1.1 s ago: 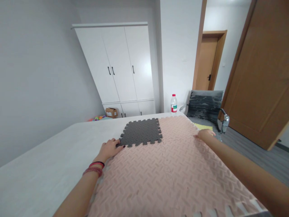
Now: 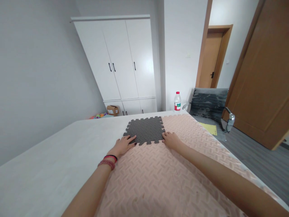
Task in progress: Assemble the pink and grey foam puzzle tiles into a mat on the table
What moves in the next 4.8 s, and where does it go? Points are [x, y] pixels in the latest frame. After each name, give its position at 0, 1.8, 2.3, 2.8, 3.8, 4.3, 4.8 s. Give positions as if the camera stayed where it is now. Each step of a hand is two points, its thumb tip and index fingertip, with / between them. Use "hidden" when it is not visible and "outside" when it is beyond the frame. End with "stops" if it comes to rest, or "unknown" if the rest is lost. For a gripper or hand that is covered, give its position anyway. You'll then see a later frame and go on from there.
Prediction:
right hand: [163, 140]/[163, 135] [160, 124]/[160, 121] [160, 121]/[159, 119] [159, 121]/[159, 119] [160, 120]/[159, 118] [158, 131]/[157, 125] [158, 139]/[157, 133]

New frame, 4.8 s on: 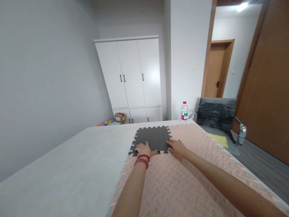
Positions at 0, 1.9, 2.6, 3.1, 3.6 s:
pink foam puzzle tile: [188, 135] [188, 135] [190, 131] [171, 123] [184, 127]
pink foam puzzle tile: [214, 180] [217, 184] [213, 173] [188, 171] [215, 169]
right hand: [168, 149]/[166, 143] outside outside outside/[229, 176] [259, 209]/[249, 193]

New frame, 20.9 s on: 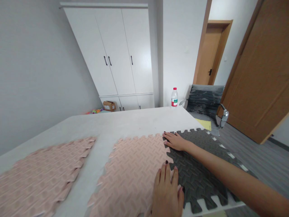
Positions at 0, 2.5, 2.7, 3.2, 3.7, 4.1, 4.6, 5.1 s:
pink foam puzzle tile: [41, 175] hidden [169, 121] [180, 118] stops
right hand: [165, 143]/[162, 135] [185, 122]/[175, 124] [197, 114]/[188, 116] [199, 120]/[199, 118] [200, 123]/[199, 120] [198, 124]/[197, 121] [195, 127]/[196, 122] [188, 128]/[195, 122]

